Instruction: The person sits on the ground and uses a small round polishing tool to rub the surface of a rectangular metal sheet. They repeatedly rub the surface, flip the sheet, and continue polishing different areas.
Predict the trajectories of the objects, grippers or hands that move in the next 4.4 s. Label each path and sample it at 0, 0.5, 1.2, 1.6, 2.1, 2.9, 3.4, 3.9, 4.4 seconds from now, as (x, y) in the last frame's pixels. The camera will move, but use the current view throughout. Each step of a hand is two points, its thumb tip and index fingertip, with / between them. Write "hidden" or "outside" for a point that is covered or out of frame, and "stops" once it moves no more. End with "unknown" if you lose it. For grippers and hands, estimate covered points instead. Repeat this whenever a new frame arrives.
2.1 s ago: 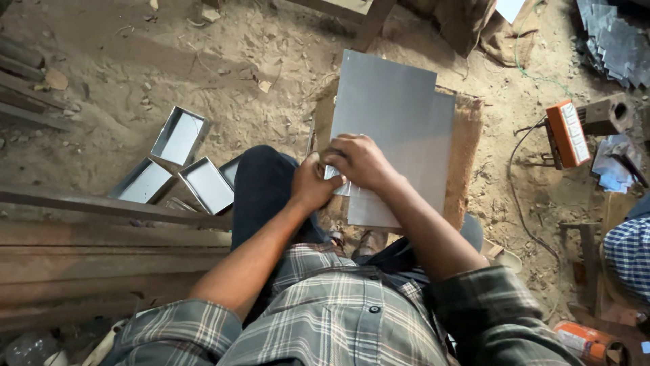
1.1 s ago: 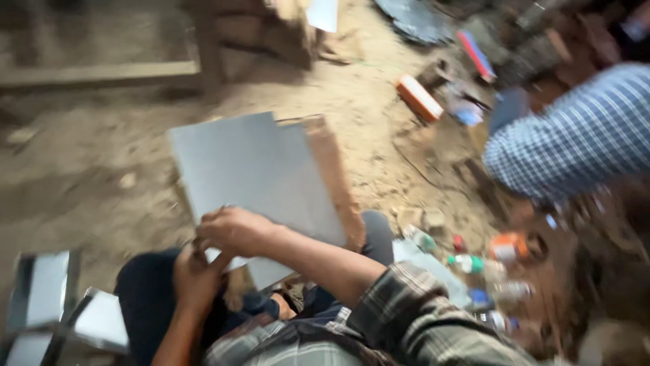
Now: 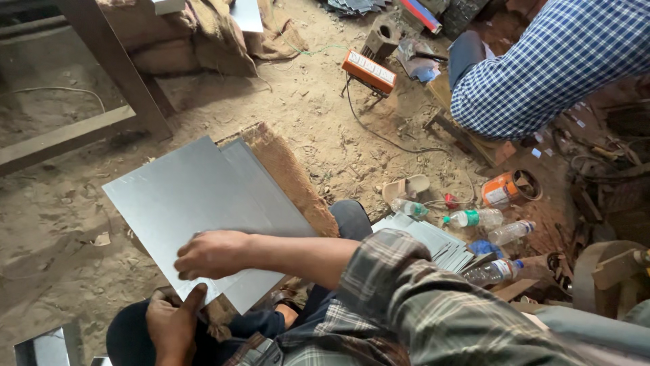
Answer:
rectangular metal sheet with scribed marks: (191, 213) (195, 215) (192, 225) (174, 234) (173, 236) (193, 231) (226, 244) (236, 247) (188, 249)
small round disc tool: hidden (178, 278) (188, 276) (183, 279) (225, 252) (299, 275) (297, 253) (306, 245) (271, 198)
small square metal template: (198, 291) (200, 293) (213, 281) (206, 283) (202, 287) (180, 310) (263, 321) (182, 266) (157, 320)
left hand: (205, 286)/(187, 296) (207, 285)/(190, 294) (211, 281)/(194, 284) (207, 280)/(189, 283) (202, 282)/(186, 286) (186, 298)/(182, 302) (269, 310)/(267, 307) (184, 253)/(169, 257) (153, 308)/(153, 311)
right hand: (186, 282)/(182, 278) (185, 287)/(179, 280) (177, 283)/(178, 281) (175, 287)/(178, 283) (226, 254)/(231, 250) (295, 276)/(293, 279) (302, 253)/(293, 253) (306, 243)/(300, 245) (274, 193)/(276, 197)

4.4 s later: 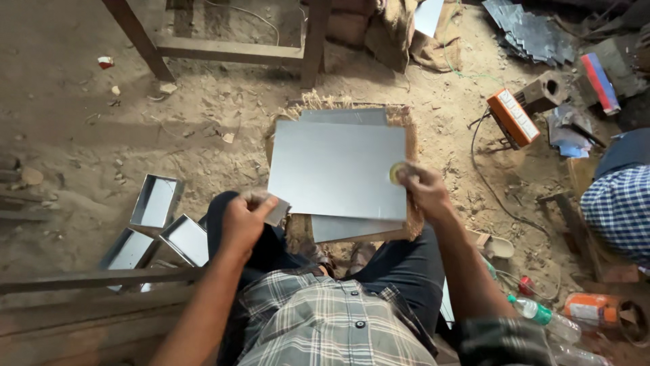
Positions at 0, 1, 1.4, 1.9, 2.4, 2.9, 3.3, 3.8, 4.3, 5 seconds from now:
small round disc tool: (400, 174) (425, 226) (419, 215) (419, 214) (418, 214) (417, 213) (417, 212) (415, 214) (418, 214) (482, 217)
small square metal template: (273, 209) (271, 221) (276, 203) (288, 202) (291, 205) (286, 203) (286, 204) (286, 206) (290, 205) (283, 203)
left hand: (277, 199)/(273, 202) (276, 216)/(271, 217) (273, 204)/(268, 205) (284, 199)/(278, 205) (288, 202)/(278, 207) (290, 223)/(268, 199) (288, 222)/(270, 201) (283, 221)/(273, 201) (284, 220)/(278, 206) (278, 225)/(274, 206)
right hand: (408, 171)/(402, 176) (427, 222)/(425, 214) (421, 214)/(419, 211) (422, 213)/(419, 209) (420, 212)/(418, 209) (420, 213)/(417, 210) (420, 212)/(417, 209) (418, 212)/(414, 210) (419, 215)/(420, 208) (491, 211)/(493, 207)

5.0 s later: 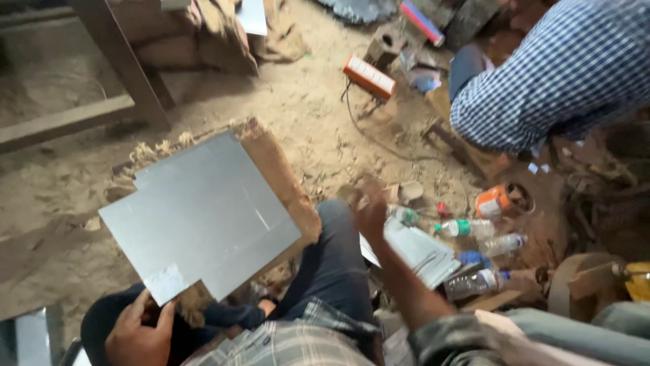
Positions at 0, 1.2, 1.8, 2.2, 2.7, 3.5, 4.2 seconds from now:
small round disc tool: (350, 195) (310, 212) (214, 232) (215, 237) (340, 151) (533, 89) (226, 243)
small square metal template: (165, 284) (163, 289) (167, 283) (168, 286) (180, 291) (184, 289) (177, 286)
left hand: (170, 310)/(156, 292) (163, 308)/(142, 298) (175, 306)/(143, 287) (174, 308)/(142, 290) (167, 285)/(173, 295) (176, 276)/(184, 281) (173, 278)/(178, 275)
right hand: (354, 186)/(355, 181) (309, 214)/(303, 218) (213, 231)/(213, 236) (214, 234)/(215, 236) (346, 160)/(335, 158) (552, 68)/(547, 85) (230, 247)/(234, 245)

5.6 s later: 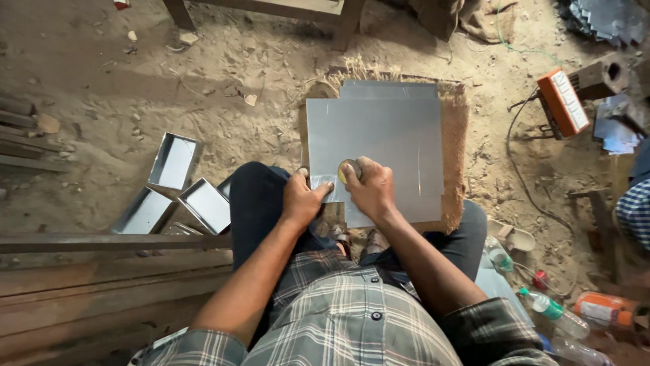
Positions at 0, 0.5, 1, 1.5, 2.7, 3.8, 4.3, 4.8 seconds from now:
rectangular metal sheet with scribed marks: (374, 148) (374, 148) (374, 148) (374, 148) (367, 151) (341, 138) (365, 144) (359, 142)
small round disc tool: (348, 170) (350, 196) (348, 193) (332, 234) (370, 234) (375, 229) (347, 178) (339, 167)
small square metal template: (324, 188) (325, 188) (326, 186) (318, 181) (313, 197) (290, 181) (323, 187) (318, 186)
left hand: (332, 183)/(321, 181) (331, 180)/(320, 179) (331, 180)/(320, 179) (328, 182)/(319, 181) (335, 198)/(345, 178) (301, 190)/(306, 178) (328, 182)/(330, 180) (327, 182)/(328, 182)
right hand: (344, 165)/(351, 175) (342, 189)/(354, 199) (342, 182)/(346, 191) (332, 241)/(338, 243) (368, 241)/(368, 230) (373, 225)/(372, 221) (342, 173)/(350, 183) (340, 172)/(345, 176)

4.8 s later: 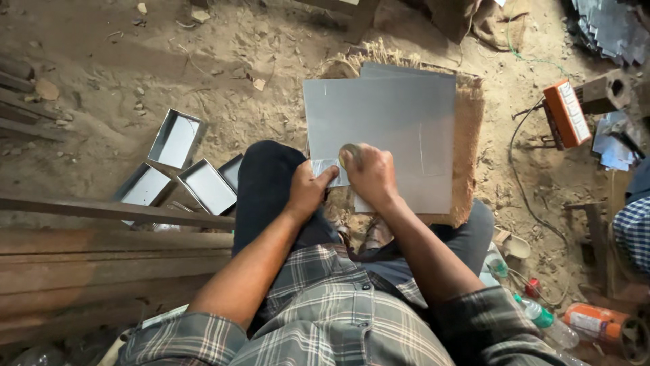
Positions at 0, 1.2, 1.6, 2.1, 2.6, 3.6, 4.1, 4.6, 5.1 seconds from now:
small round disc tool: (349, 155) (351, 162) (349, 167) (351, 182) (349, 166) (308, 160) (309, 164) (321, 162) (331, 160)
left hand: (336, 168)/(336, 169) (337, 172)/(337, 172) (337, 172)/(336, 173) (337, 170)/(336, 171) (337, 171)/(336, 172) (337, 176)/(333, 174) (337, 178)/(332, 182) stops
right hand: (350, 159)/(354, 164) (347, 167)/(351, 171) (347, 168)/(348, 171) (347, 168)/(346, 176) (345, 165)/(346, 171) (312, 165)/(314, 161) (314, 166)/(315, 163) (319, 167)/(319, 163) (318, 163)/(318, 161)

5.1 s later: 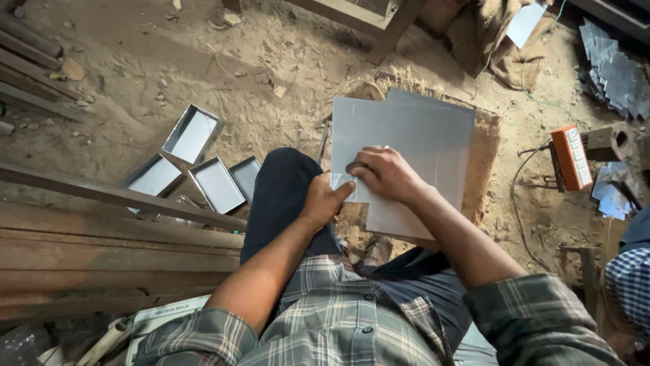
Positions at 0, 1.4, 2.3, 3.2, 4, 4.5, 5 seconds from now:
rectangular metal sheet with scribed marks: (393, 150) (388, 153) (390, 165) (433, 200) (404, 161) (407, 157) (397, 159)
small round disc tool: (353, 168) (330, 169) (389, 254) (460, 236) (420, 239) (409, 246) hidden
small square metal template: (343, 186) (334, 187) (320, 190) (329, 227) (348, 190) (325, 184) (329, 180)
left hand: (350, 185)/(346, 190) (349, 187)/(345, 191) (339, 194)/(332, 195) (341, 223)/(339, 223) (348, 187)/(343, 182) (322, 181)/(309, 179) (333, 175)/(326, 171)
right hand: (341, 169)/(341, 167) (336, 173)/(334, 167) (382, 259)/(379, 258) (455, 233)/(450, 229) (420, 237)/(422, 235) (404, 248)/(409, 248) (393, 253)/(405, 255)

